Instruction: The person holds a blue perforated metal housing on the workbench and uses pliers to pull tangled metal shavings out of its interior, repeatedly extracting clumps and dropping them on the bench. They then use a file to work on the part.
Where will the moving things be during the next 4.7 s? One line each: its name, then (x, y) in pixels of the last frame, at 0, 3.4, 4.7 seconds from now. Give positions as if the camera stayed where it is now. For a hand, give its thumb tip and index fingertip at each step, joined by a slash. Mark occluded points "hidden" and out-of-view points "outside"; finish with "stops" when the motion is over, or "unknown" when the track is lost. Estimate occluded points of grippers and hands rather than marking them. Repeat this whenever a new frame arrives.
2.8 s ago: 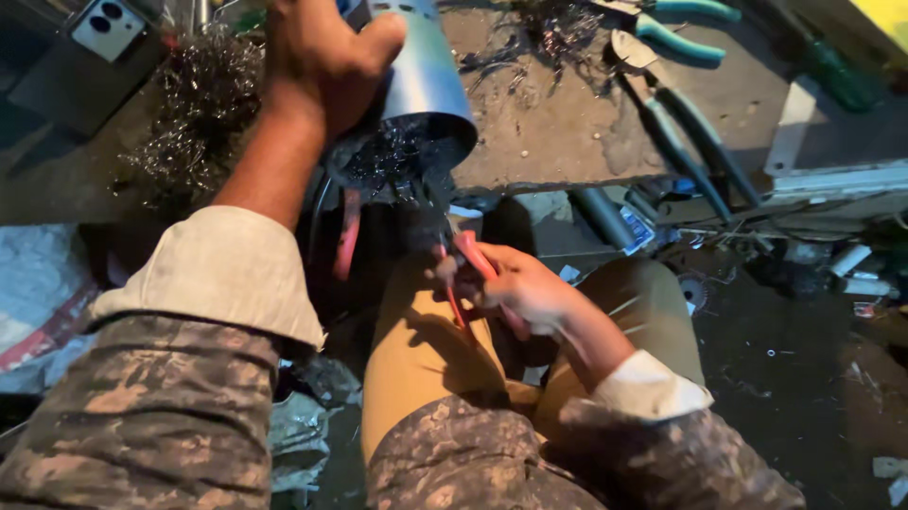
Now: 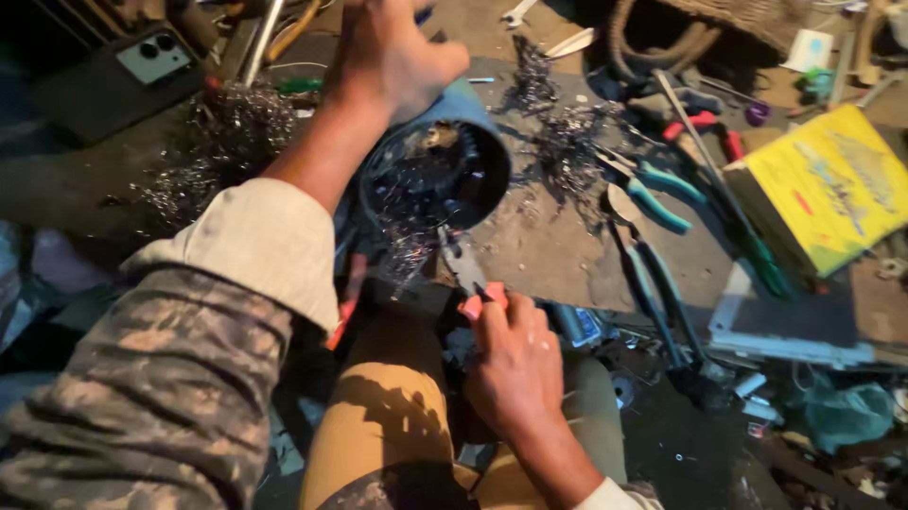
blue perforated metal motor housing: (433, 142) (454, 165) (450, 169)
red-handled combination pliers: (474, 288) (480, 265) (460, 316)
tangled clump of dark wire shavings: (406, 248) (407, 228) (402, 234)
left hand: (460, 49)/outside (504, 95)/(475, 45) (461, 118)/(465, 66)
right hand: (483, 338)/(484, 305) (507, 309)/(470, 273) (479, 347)/(450, 306)

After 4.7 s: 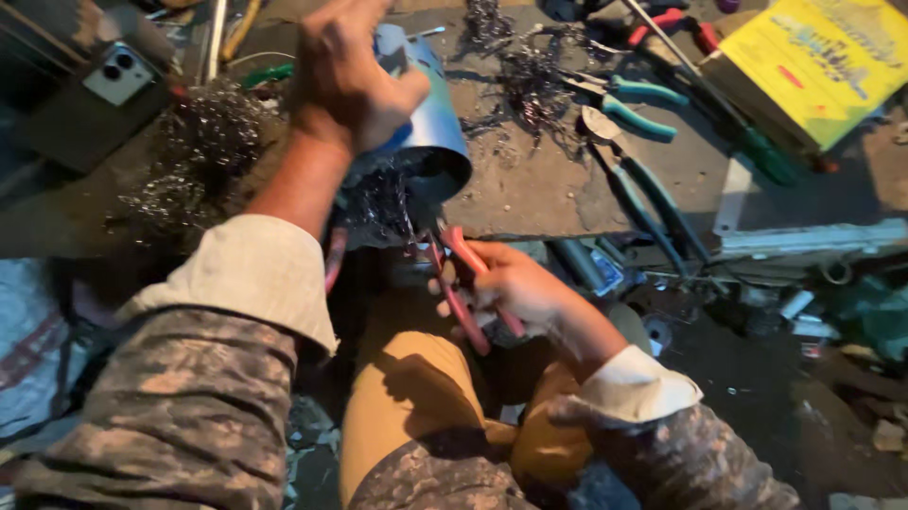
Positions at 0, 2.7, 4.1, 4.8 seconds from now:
blue perforated metal motor housing: (409, 120) (385, 91) (373, 76) (397, 115)
red-handled combination pliers: (454, 269) (456, 198) (453, 191) (512, 239)
tangled clump of dark wire shavings: (380, 198) (390, 184) (387, 163) (424, 216)
left hand: (407, 64)/(397, 8) outside outside (372, 0)/(356, 8)
right hand: (478, 295)/(444, 262) (477, 240)/(477, 205) (464, 227)/(482, 155) (532, 276)/(538, 265)

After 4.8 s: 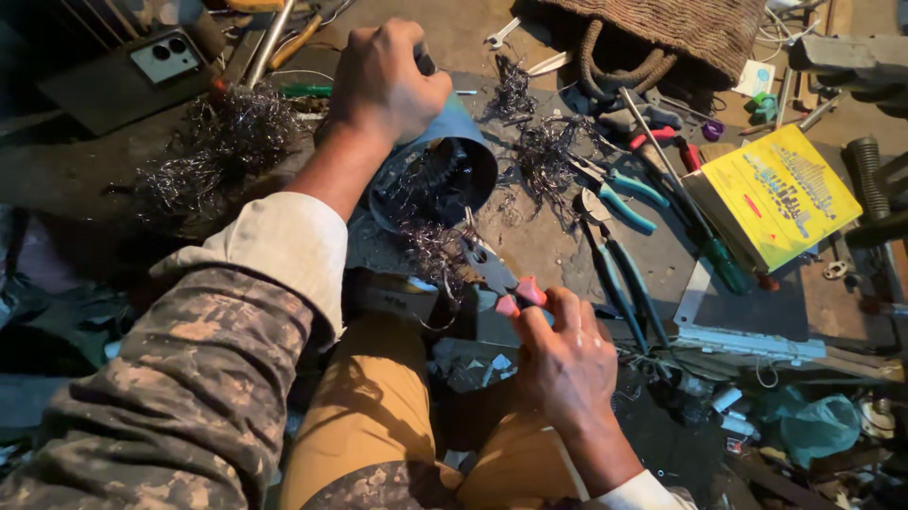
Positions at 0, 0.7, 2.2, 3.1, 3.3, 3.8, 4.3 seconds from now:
red-handled combination pliers: (511, 290) (581, 281) (573, 236) stops
tangled clump of dark wire shavings: (434, 252) (452, 262) (408, 232) (424, 256) (405, 234) (391, 225) (373, 278)
left hand: (436, 62)/(420, 64) (446, 109)/(426, 94) (433, 72)/(413, 72) (393, 115)/(382, 91) (437, 117)/(416, 54) (457, 123)/(436, 91) (451, 122)/(434, 92)
right hand: (519, 327)/(527, 318) (583, 312)/(587, 282) (433, 271)/(423, 252) (414, 313)/(443, 254) (390, 277)/(440, 229) (395, 247)/(419, 236) (383, 228)/(380, 235)

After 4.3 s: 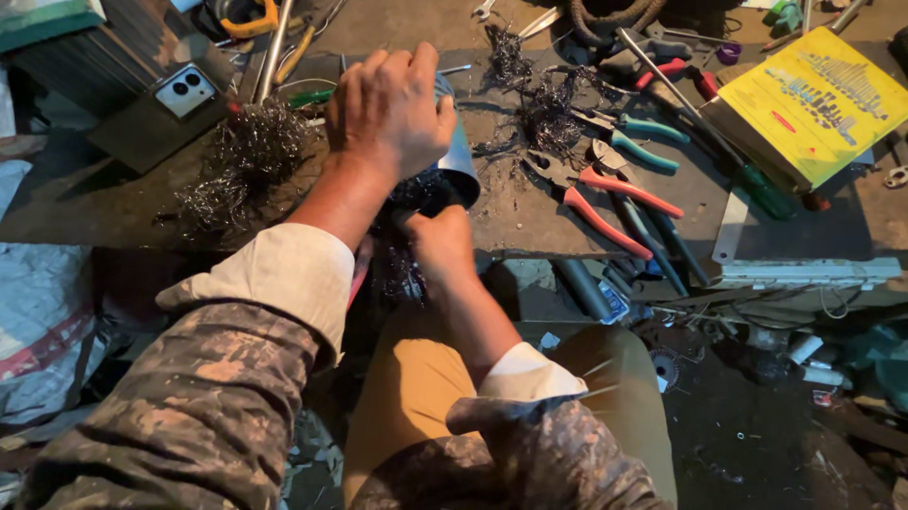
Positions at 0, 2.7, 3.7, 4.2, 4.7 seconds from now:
blue perforated metal motor housing: (426, 153) hidden (409, 147) stops
tangled clump of dark wire shavings: (399, 266) (684, 384) hidden hidden hidden
right hand: (400, 217)/(399, 225) (662, 388)/(661, 390) (513, 372)/(512, 379) (512, 371)/(512, 378) (520, 372)/(519, 377)

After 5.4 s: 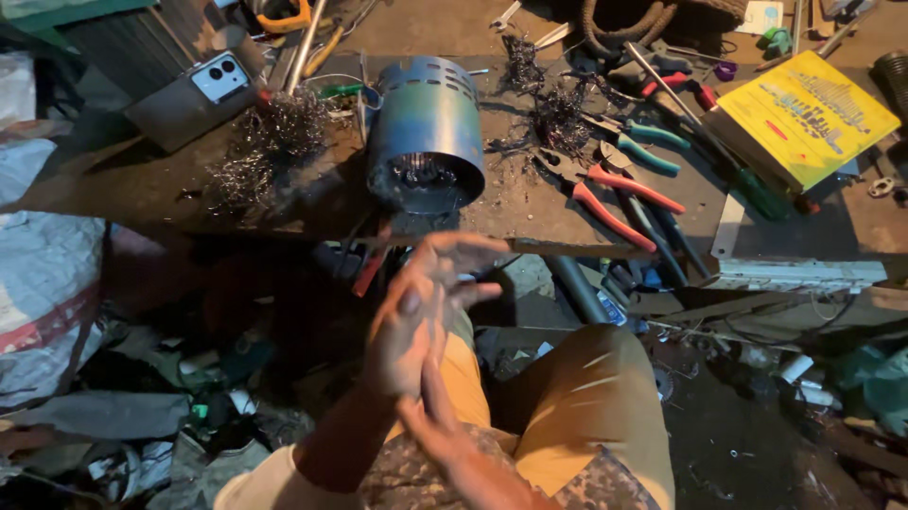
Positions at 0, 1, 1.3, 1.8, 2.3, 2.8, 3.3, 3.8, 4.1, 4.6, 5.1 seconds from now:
blue perforated metal motor housing: (426, 135) (426, 135) (426, 135) (426, 135) (426, 135) (426, 130) (446, 134) (463, 132) (454, 134) (464, 134) (502, 139)
red-handled combination pliers: (599, 188) (599, 188) (599, 188) (599, 188) (599, 188) (597, 190) (590, 179) (691, 142) (632, 266) (521, 357) (521, 361)
left hand: (416, 285)/(486, 246) (520, 413)/(557, 389) (528, 425)/(563, 413) (475, 398)/(513, 351) (498, 427)/(526, 383) (430, 111)/(393, 46) (486, 87)/(456, 13) (491, 80)/outside (461, 78)/outside (505, 82)/outside (578, 116)/outside
right hand: (414, 402)/(425, 348) (434, 432)/(420, 392) outside (554, 493)/(507, 430) outside/(457, 474) (591, 248)/(613, 197) (608, 196)/(617, 193) (690, 177)/(672, 187) (651, 301)/(616, 263) (509, 365)/(500, 358) (514, 370)/(504, 361)

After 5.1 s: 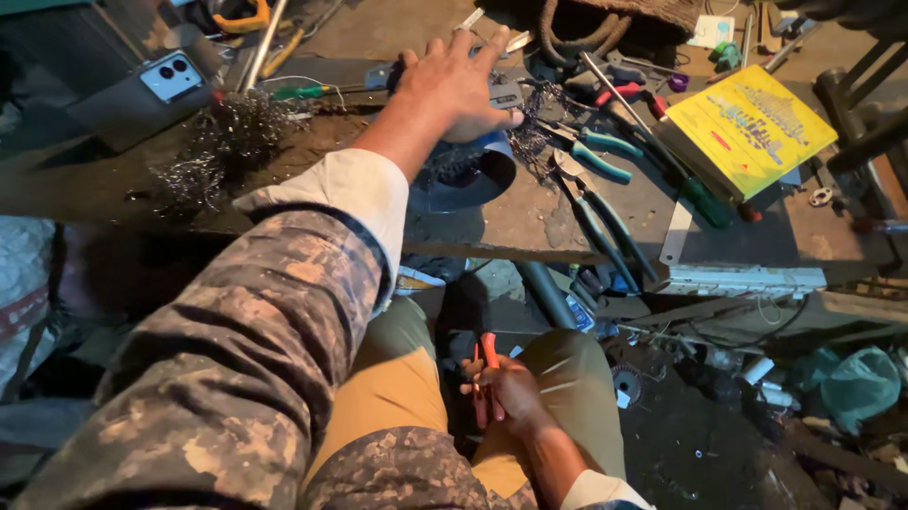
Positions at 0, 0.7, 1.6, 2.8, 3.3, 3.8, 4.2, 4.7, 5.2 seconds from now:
blue perforated metal motor housing: (457, 146) (459, 144) (454, 150) (458, 144) (465, 148) (472, 153) (446, 149) (453, 153) (439, 149)
red-handled combination pliers: (484, 366) (482, 368) (606, 191) stops
left hand: (528, 125)/(515, 6) (514, 127)/(523, 17) (508, 127)/(507, 25) (512, 123)/(504, 15) (524, 130)/(499, 13) (488, 121)/(518, 49) (471, 83)/(435, 68) (442, 139)/(468, 118) (490, 151)/(463, 111)
right hand: (477, 375)/(468, 366) (475, 383)/(466, 369) (420, 237)/(449, 223) (503, 234)/(503, 228) (445, 362)/(456, 343) (468, 342)/(492, 355) stops

